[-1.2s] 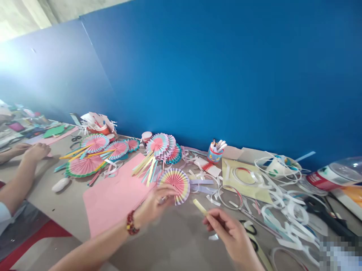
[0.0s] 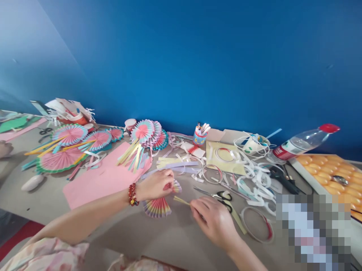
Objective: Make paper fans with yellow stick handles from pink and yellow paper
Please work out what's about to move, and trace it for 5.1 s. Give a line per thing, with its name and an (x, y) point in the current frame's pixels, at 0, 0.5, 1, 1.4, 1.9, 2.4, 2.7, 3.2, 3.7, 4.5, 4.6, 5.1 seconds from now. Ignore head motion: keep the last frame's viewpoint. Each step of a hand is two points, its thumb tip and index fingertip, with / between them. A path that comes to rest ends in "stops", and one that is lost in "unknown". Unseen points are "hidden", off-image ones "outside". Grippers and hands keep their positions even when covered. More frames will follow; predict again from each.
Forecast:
pink, yellow and lilac pleated paper fan: (160, 196) (165, 203) (166, 203) (166, 203) (166, 202) (165, 203) (164, 203) (164, 203) (166, 203) stops
yellow paper stick handle: (183, 201) (184, 210) (183, 204) (183, 203) (182, 202) (182, 203) stops
left hand: (172, 188)/(170, 190) (177, 195)/(175, 196) (176, 195)/(175, 196) (176, 194)/(176, 196) (175, 195)/(177, 198) (172, 199)/(175, 199) (172, 198)/(176, 198) (172, 199)/(176, 201) (176, 201)/(176, 201) (177, 200)/(178, 202) (178, 200)/(177, 202) (179, 203)/(177, 202)

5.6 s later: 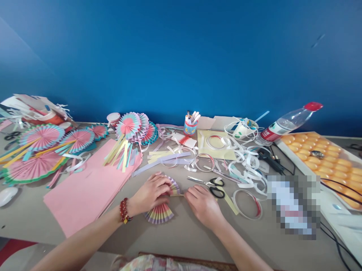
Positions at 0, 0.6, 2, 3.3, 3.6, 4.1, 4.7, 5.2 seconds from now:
left hand: (171, 199)/(170, 195) (169, 206)/(167, 203) (175, 203)/(172, 202) (176, 196)/(177, 199) stops

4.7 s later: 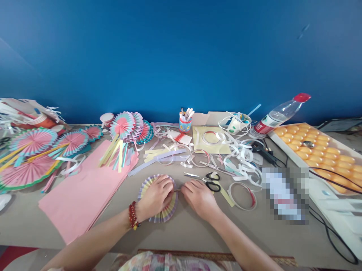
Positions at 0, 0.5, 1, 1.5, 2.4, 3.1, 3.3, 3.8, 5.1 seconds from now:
right hand: (184, 191)/(185, 195) (184, 191)/(185, 195) (184, 190)/(185, 194) (184, 191)/(185, 194) (177, 190)/(178, 192) stops

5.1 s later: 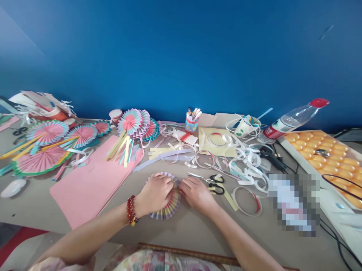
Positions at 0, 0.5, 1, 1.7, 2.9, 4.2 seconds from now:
pink, yellow and lilac pleated paper fan: (162, 196) (162, 196) (163, 197) (163, 197) (172, 161) (172, 148)
yellow paper stick handle: (178, 188) (178, 189) (178, 189) (178, 190) (191, 169) (191, 151)
left hand: (174, 191)/(169, 192) (175, 191)/(174, 191) (175, 191)/(172, 193) (175, 191)/(172, 193) (162, 169)/(166, 162) (161, 154)/(164, 152)
right hand: (181, 189)/(181, 191) (181, 193)/(181, 192) (182, 191)/(182, 193) (182, 192)/(183, 193) (197, 177)/(193, 177) (197, 160)/(195, 156)

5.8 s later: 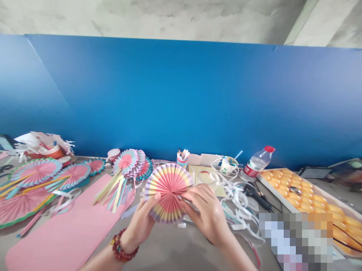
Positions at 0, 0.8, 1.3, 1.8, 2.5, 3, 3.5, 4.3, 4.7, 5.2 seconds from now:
pink, yellow and lilac pleated paper fan: (169, 193) (165, 194) (176, 179) (176, 177) (176, 176) (174, 179) (175, 180) (175, 179) (177, 179) (179, 179)
yellow paper stick handle: (181, 195) (185, 235) (185, 227) (181, 229) (180, 230) (175, 234) (169, 235) (165, 227) (166, 227) (165, 230)
right hand: (186, 200)/(182, 199) (179, 201)/(178, 199) (187, 191)/(186, 188) (186, 190)/(185, 187) (186, 190)/(184, 189) (184, 193)/(182, 192) (178, 204)/(175, 197) (179, 198)/(179, 193) stops

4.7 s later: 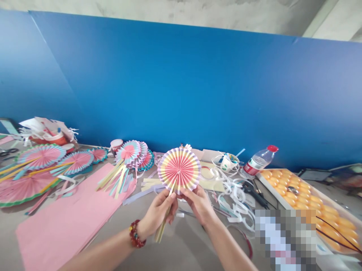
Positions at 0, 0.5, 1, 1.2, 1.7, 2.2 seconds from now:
yellow paper stick handle: (166, 215) (166, 217) (166, 221) (168, 222) (171, 218) (169, 216)
right hand: (182, 188)/(181, 184) (182, 189)/(182, 183) (180, 192)/(181, 185) (176, 196)/(177, 192) (175, 192)/(178, 194) (175, 193)/(179, 188)

